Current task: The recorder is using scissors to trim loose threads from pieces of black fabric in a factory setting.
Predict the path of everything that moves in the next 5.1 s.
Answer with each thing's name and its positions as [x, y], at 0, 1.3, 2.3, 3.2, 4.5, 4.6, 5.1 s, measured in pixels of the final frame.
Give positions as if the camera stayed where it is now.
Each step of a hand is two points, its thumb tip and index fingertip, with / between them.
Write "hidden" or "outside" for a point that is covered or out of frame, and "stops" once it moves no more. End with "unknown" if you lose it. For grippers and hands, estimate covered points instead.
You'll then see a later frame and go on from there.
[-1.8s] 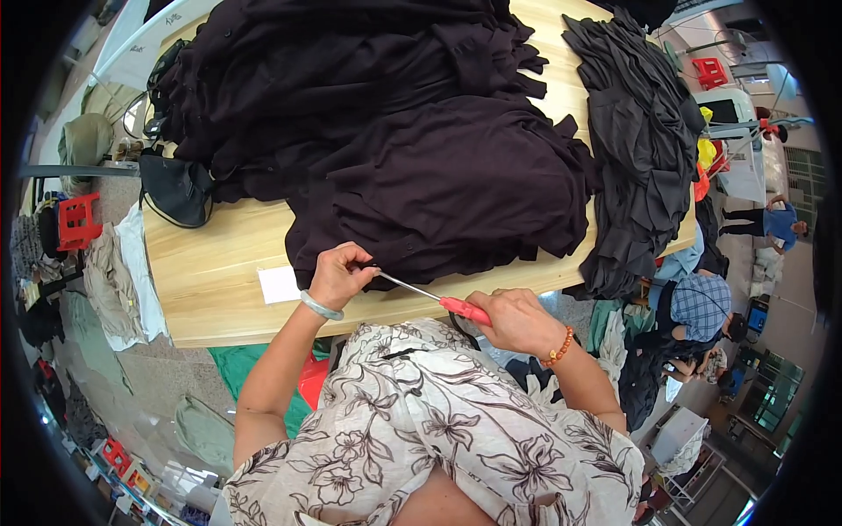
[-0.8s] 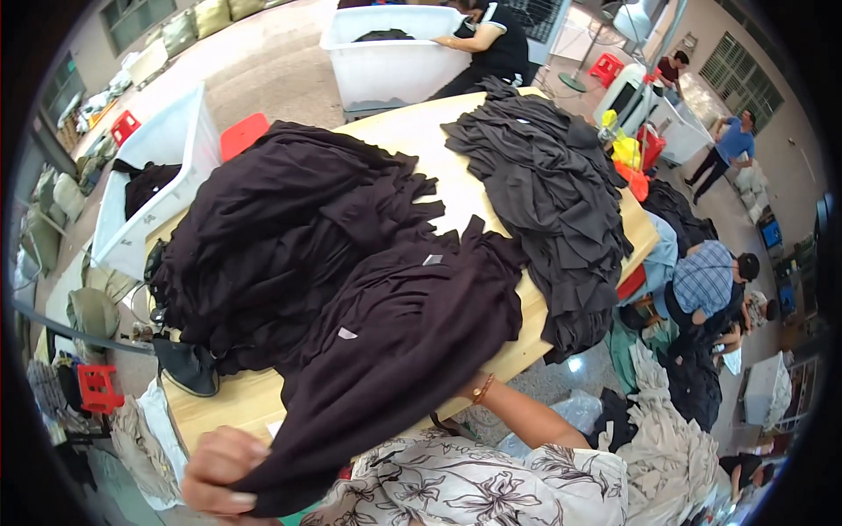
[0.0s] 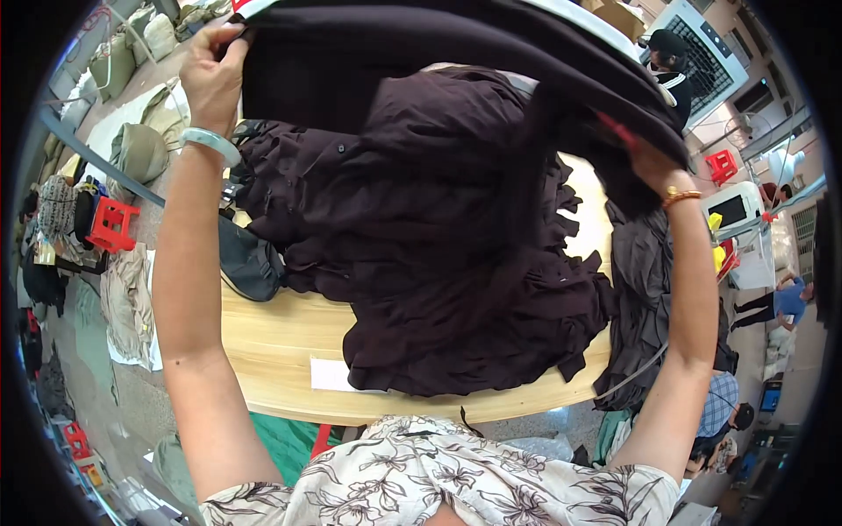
red-handled thread cutter: [613, 128] [532, 355] [485, 341] [452, 344] [474, 351] [477, 351] [473, 365]
black shirt: [441, 46] [398, 193] stops
left hand: [241, 36]/[239, 27] [418, 413]/[421, 411] [395, 319]/[397, 323] [378, 313]/[383, 316] [423, 356]/[422, 351] [422, 355]/[423, 350] [401, 358]/[399, 352]
right hand: [629, 144]/[627, 132] [556, 385]/[556, 368] [503, 355]/[503, 340] [477, 355]/[475, 344] [494, 365]/[490, 353] [498, 366]/[494, 353] [497, 375]/[491, 361]

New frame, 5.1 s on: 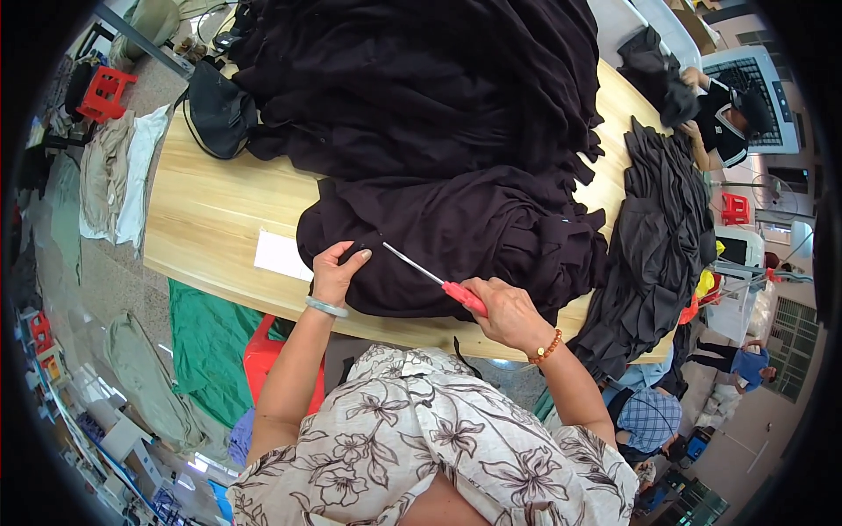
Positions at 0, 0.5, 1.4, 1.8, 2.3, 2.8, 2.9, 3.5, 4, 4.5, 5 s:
red-handled thread cutter: [446, 285] [440, 293] [434, 309] [421, 314] [422, 315] [426, 316] [426, 319] [441, 309] [567, 154] [506, 279] [486, 261]
black shirt: [445, 243] [445, 241] [441, 241] [442, 243] [442, 241] [442, 243] [441, 245] [425, 255] [432, 87] [422, 89] [422, 89]
black shirt: hidden hidden hidden hidden hidden hidden hidden hidden [438, 258] [438, 258] [458, 272]
left hand: [367, 255]/[367, 248] [368, 263]/[367, 255] [353, 288]/[352, 284] [352, 286]/[346, 285] [356, 292]/[352, 289] [351, 275]/[353, 269] [351, 273]/[354, 267] [326, 388]/[303, 365] [224, 29]/[220, 21] [359, 289]/[362, 266] [390, 257]/[403, 245]
right hand: [471, 306]/[468, 288] [467, 315]/[470, 297] [465, 327]/[456, 307] [456, 332]/[454, 314] [457, 337]/[455, 320] [460, 338]/[452, 314] [460, 340]/[452, 318] [441, 310]/[444, 294] [586, 184]/[584, 168] [519, 298]/[508, 275] [514, 278]/[502, 257]

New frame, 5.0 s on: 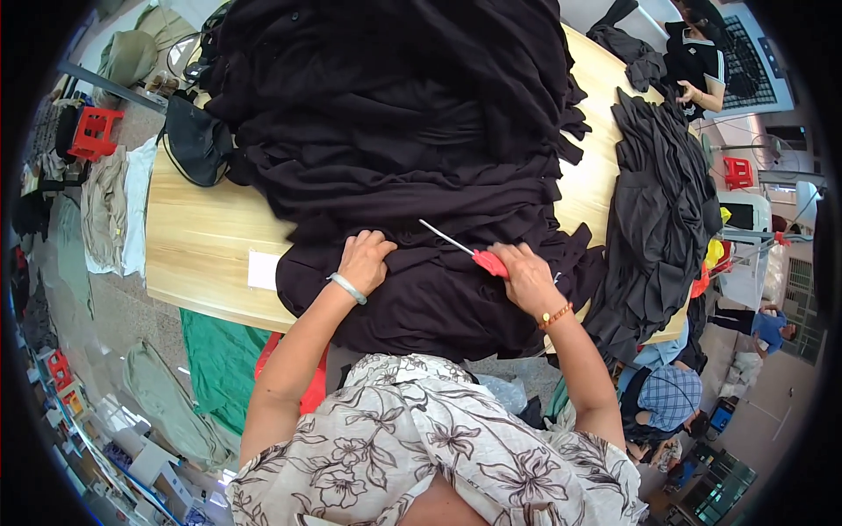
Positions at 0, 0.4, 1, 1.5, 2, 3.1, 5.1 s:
red-handled thread cutter: [476, 255] [437, 205] [489, 288] [577, 192] [484, 270] [426, 309] [443, 313]
black shirt: [428, 276] [439, 274] [410, 285] [428, 269] [408, 260] [403, 259] [416, 255]
left hand: [379, 261]/[391, 247] [363, 319]/[374, 306] [310, 244]/[315, 231] [341, 197]/[340, 189] [354, 260]/[348, 254] [336, 234]/[348, 245] [315, 174]/[323, 160]
right hand: [507, 269]/[492, 248] [469, 218]/[465, 216] [483, 333]/[495, 297] [565, 236]/[571, 221] [503, 296]/[507, 279] [456, 329]/[447, 308] [445, 326]/[466, 326]

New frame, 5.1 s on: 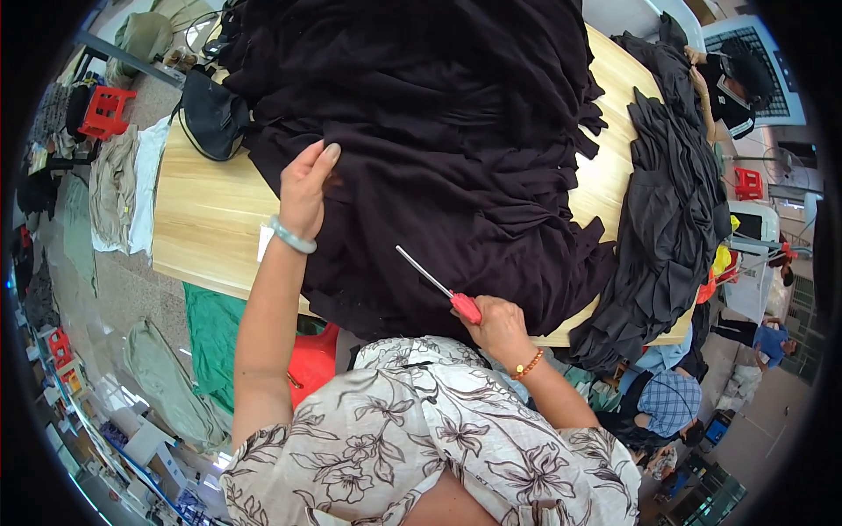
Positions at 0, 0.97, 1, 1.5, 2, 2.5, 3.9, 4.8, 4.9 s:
red-handled thread cutter: [454, 299] [598, 254] [592, 255] [519, 275] [495, 282] [489, 298] [480, 307] [470, 309] [460, 310]
black shirt: [434, 230] [464, 244] [464, 245] [459, 249] [456, 247] [456, 249] [452, 250] [456, 249] [459, 241]
left hand: [334, 150]/[342, 138] [405, 247]/[405, 220] [410, 246]/[407, 221] [425, 238]/[426, 236] [420, 250]/[420, 246] [414, 255]/[410, 250] [397, 263]/[390, 258] [392, 264]/[387, 258] [385, 255]/[381, 252]
right hand: [455, 312]/[476, 313] [591, 284]/[604, 285] [587, 287]/[600, 289] [536, 295]/[537, 274] [523, 303]/[515, 282] [513, 320]/[517, 305] [495, 328]/[502, 308] [486, 332]/[497, 314] [479, 329]/[480, 307]

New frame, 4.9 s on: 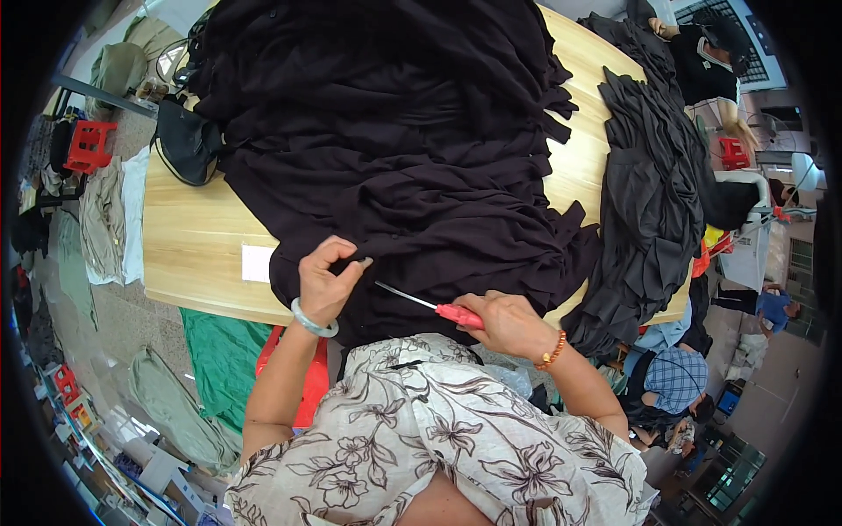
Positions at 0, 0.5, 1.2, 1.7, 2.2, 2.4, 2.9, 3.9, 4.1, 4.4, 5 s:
red-handled thread cutter: [441, 309] [535, 151] [448, 326] [504, 230] [509, 247] [523, 239] [528, 288] [436, 334] [429, 322] [385, 289] [440, 314]
black shirt: [434, 241] [355, 107] [390, 117] stops
black shirt: hidden [415, 283] [421, 279] [416, 273] [427, 265] stops
left hand: [360, 261]/[356, 258] [116, 83]/[110, 76] [341, 289]/[330, 283] [270, 202]/[266, 205] [352, 308]/[349, 288] [318, 289]/[318, 280] [365, 315]/[354, 284] [360, 306]/[358, 300] [366, 307]/[365, 302] [380, 319]/[379, 312] [358, 301]/[350, 297]
right hand: [462, 326]/[461, 304] [553, 178]/[555, 160] [458, 348]/[461, 331] [499, 267]/[503, 257] [491, 280]/[502, 263] [510, 268]/[514, 262] [557, 298]/[562, 293] [468, 350]/[471, 336] [457, 341]/[439, 313] [407, 308]/[398, 291] [464, 331]/[454, 309]

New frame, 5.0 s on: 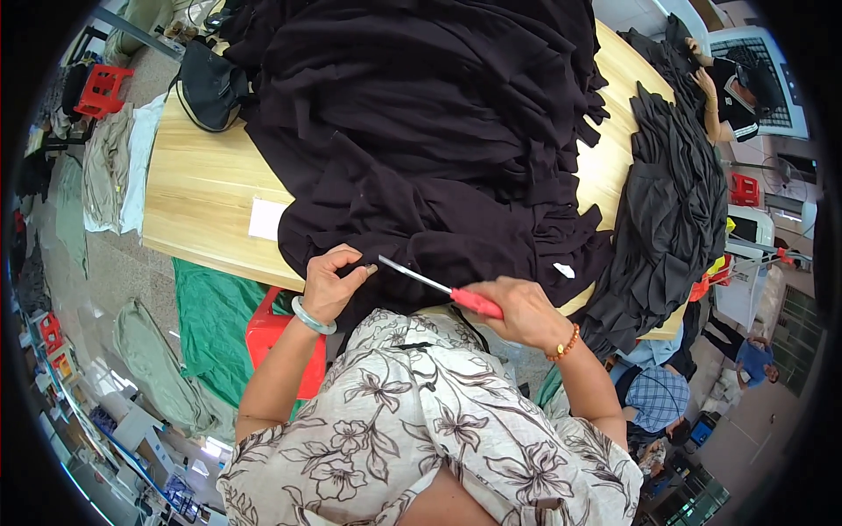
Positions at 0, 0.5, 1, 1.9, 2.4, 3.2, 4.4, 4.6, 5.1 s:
red-handled thread cutter: [455, 295] [481, 249] [505, 293] [480, 276] [467, 277] [455, 307] [622, 138] [640, 116] [486, 212]
black shirt: [441, 243] [432, 248] [435, 244] [441, 243] [438, 242] [440, 245] [410, 29] [444, 24] [421, 25]
left hand: [371, 270]/[363, 265] [355, 335]/[349, 320] [449, 318]/[452, 308] [392, 235]/[393, 222] [401, 224]/[399, 220] [381, 250]/[379, 248] unknown
right hand: [478, 315]/[470, 291] [493, 276]/[491, 239] [507, 304]/[505, 279] [495, 300]/[495, 278] [483, 309]/[489, 289] [480, 326]/[485, 313] [661, 175]/[682, 137] [641, 145]/[646, 142] [481, 232]/[500, 208]

